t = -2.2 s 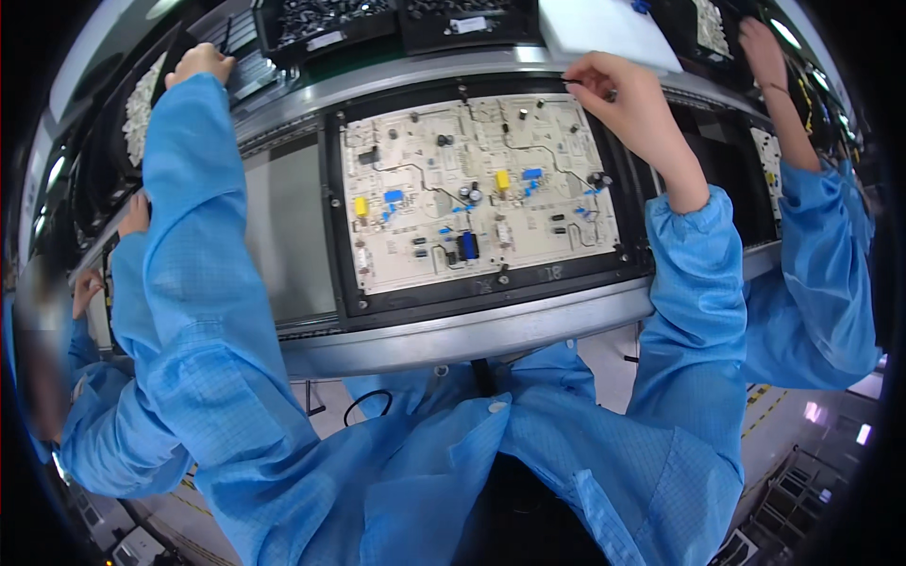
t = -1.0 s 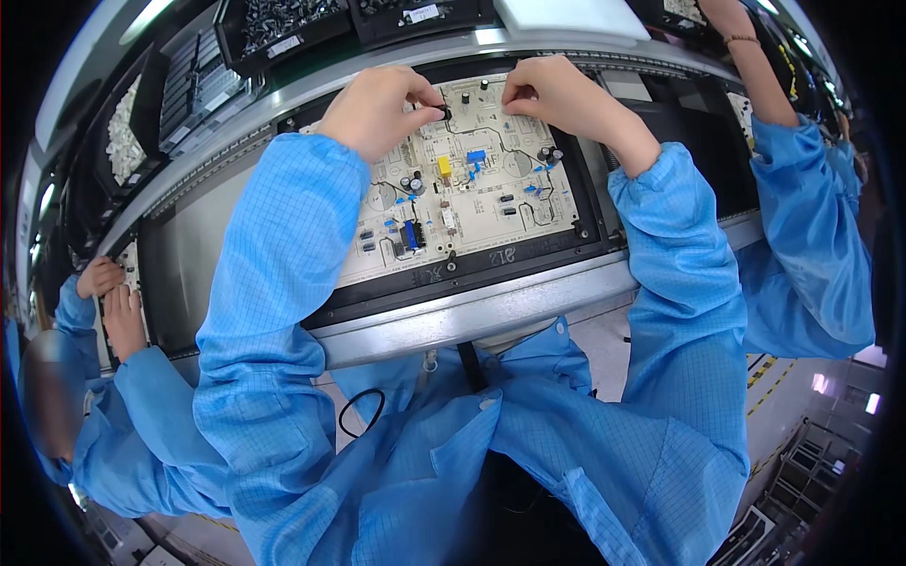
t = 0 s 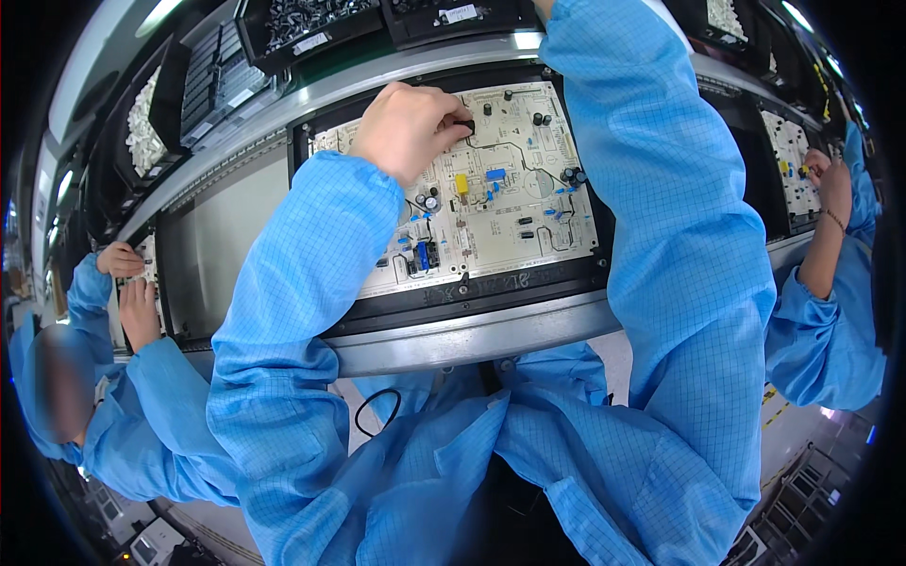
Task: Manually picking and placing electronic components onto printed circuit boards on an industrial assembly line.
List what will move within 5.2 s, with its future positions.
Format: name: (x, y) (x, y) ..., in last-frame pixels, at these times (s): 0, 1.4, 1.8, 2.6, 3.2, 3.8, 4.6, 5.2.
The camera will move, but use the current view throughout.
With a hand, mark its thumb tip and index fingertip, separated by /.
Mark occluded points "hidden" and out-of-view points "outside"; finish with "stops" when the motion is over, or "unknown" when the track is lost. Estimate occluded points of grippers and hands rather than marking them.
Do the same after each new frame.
flat black rectangular component: (466, 126) (404, 149) stops
small black capacitor: hidden (526, 80) (516, 116) hidden hidden hidden hidden hidden
black cylindrical capacitor: hidden hidden hidden hidden (429, 222) (478, 252) stops
left hand: (461, 132)/(460, 118) (320, 36)/(298, 36) (318, 23)/(307, 20) (328, 56)/(342, 54) (418, 231)/(418, 209) (483, 254)/(482, 234) (486, 256)/(485, 233) (343, 9)/(331, 5)
right hand: outside (537, 88)/(530, 71) (526, 119)/(516, 104) outside outside outside outside (510, 191)/(477, 110)

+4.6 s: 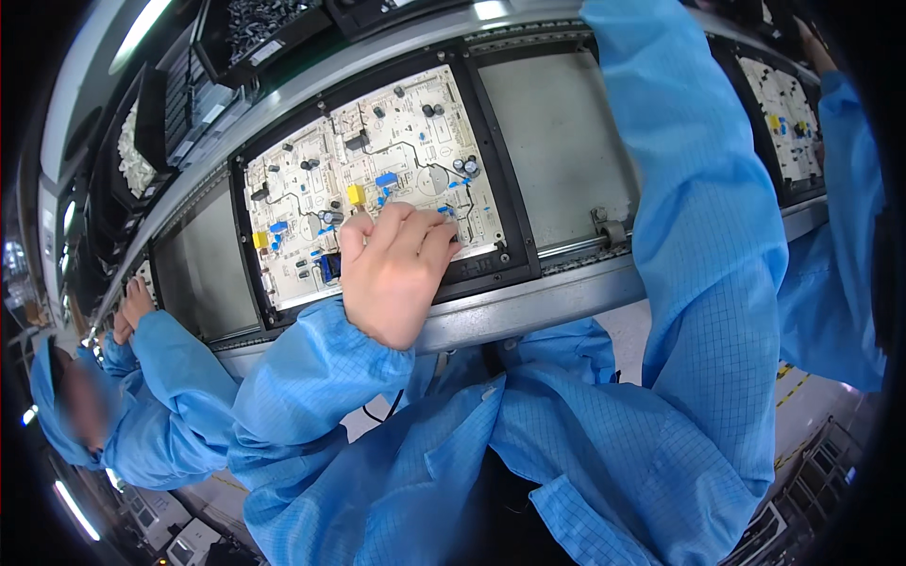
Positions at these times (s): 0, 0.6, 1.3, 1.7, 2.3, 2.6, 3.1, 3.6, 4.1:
black cylindrical capacitor: (454, 238) (434, 252) stops
blue and black transformer: hidden (422, 172) (425, 210) (397, 244) (408, 272) (402, 270) (401, 282) (406, 286) (400, 291)
black cylindrical capacitor: hidden hidden hidden hidden hidden hidden hidden (242, 341) (266, 342)
left hand: (453, 251)/(449, 228) (301, 8)/(290, 5) outside (246, 9)/(244, 1) (189, 180)/(190, 153) (198, 208)/(195, 172) (165, 243)/(163, 202) (244, 353)/(230, 324) (267, 350)/(254, 328)
right hand: outside (458, 191)/(407, 113) (459, 210)/(405, 163) (435, 248)/(375, 201) (439, 273)/(414, 248) (431, 270)/(410, 245) (432, 279)/(411, 261) (438, 278)/(413, 268) (434, 283)/(406, 276)

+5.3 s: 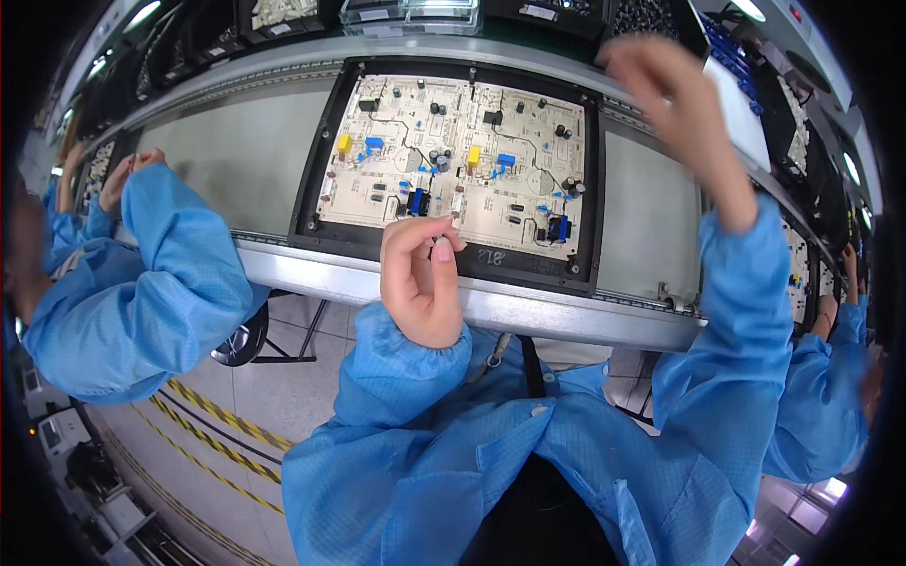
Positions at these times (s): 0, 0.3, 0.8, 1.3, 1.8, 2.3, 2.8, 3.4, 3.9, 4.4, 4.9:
black cylindrical capacitor: (440, 241) (448, 241) hidden hidden hidden hidden hidden (625, 165) (600, 168) (579, 121) (561, 123)
black carrier with circuit boards: hidden hidden hidden hidden hidden (811, 301) (811, 301) (796, 275) (774, 254) (712, 213) (677, 181)
left hand: (446, 243)/(443, 217) (455, 244)/(445, 224) (453, 247)/(446, 232) (506, 275)/(514, 268) (572, 310)/(598, 303) (726, 337)/(744, 326) (727, 256)/(734, 248) (620, 172)/(634, 165) (593, 172)/(603, 163) (576, 130)/(580, 120) (560, 127)/(565, 117)
right hand: (628, 80)/(623, 63) (656, 18)/(664, 9) (655, 11)/(655, 9) (680, 8)/(681, 10) (684, 25)/(678, 19) (776, 218)/(778, 204) (730, 285)/(738, 272) (722, 274)/(728, 264) (669, 267)/(672, 253) (554, 277)/(545, 257) (653, 123)/(650, 114)

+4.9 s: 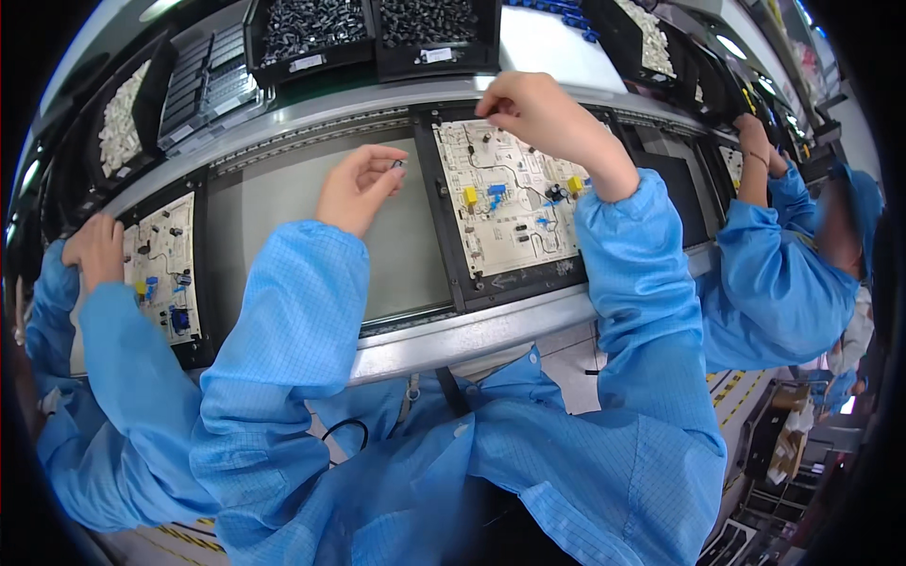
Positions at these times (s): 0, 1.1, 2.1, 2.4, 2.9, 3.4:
black cylindrical capacitor: (398, 164) (401, 155) (451, 191) (502, 224) (504, 236) hidden
small black capacitor: (481, 116) (509, 141) hidden hidden hidden hidden
left hand: (398, 170)/(401, 155) (401, 165)/(401, 150) (447, 204)/(445, 186) (495, 241)/(498, 224) stops
right hand: (491, 118)/(485, 109) (515, 138)/(507, 133) (445, 15)/(443, 10) (437, 18)/(439, 19) (432, 17)/(443, 17) (572, 90)/(572, 89)

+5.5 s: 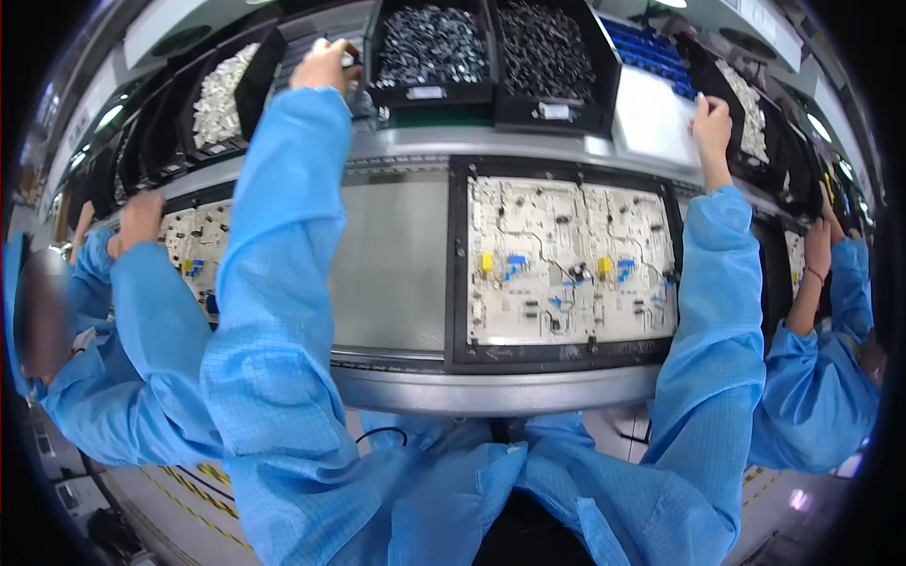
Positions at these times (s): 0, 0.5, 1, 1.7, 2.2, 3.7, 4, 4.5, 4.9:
blue and black transformer: hidden (595, 238) (556, 260) (570, 250) (555, 296) (491, 345) (507, 353) (513, 345) (525, 352)
flat black rectangular component: hidden hidden hidden (487, 242) (484, 244) (438, 247) stops
left hand: (362, 63)/(357, 46) (333, 61)/(335, 42) (354, 47)/(357, 30) (468, 225)/(475, 207) (468, 231)/(475, 211) (306, 132)/(293, 120) (317, 100)/(304, 93) (332, 77)/(322, 70) (337, 78)/(335, 69)
right hand: (704, 99)/(714, 105) (588, 247)/(588, 206) (549, 263)/(533, 229) (562, 248)/(555, 214) (551, 296)/(550, 264) (509, 342)/(506, 318) (522, 355)/(518, 330) (524, 342)/(518, 306) (551, 72)/(549, 58)

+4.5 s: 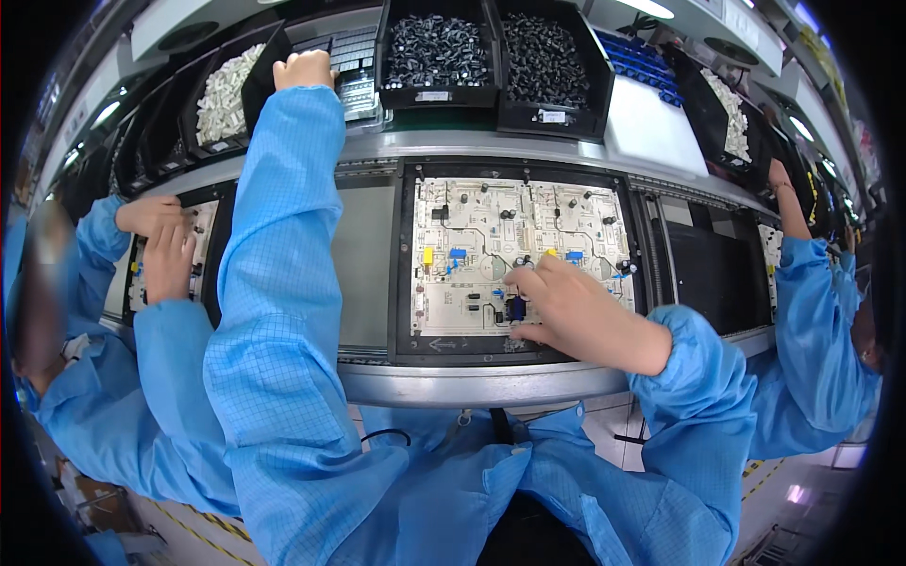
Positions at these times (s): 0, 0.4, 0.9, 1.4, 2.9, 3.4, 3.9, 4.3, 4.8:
flat black rectangular component: hidden hidden hidden (548, 203) (517, 211) stops
left hand: (333, 72)/(323, 66) (337, 74)/(335, 65) (325, 42)/(321, 31) (541, 206)/(542, 196) (464, 71)/(455, 62) (391, 72)/(396, 67) (416, 50)/(401, 50) (429, 48)/(438, 54) (414, 138)/(415, 121)
right hand: (522, 317)/(516, 279) (540, 69)/(538, 56) (528, 67)/(535, 69) (558, 65)/(563, 56) (625, 182)/(630, 178) (591, 209)/(585, 197) (596, 192)/(594, 183) (602, 162)/(600, 153) (568, 81)/(563, 75)

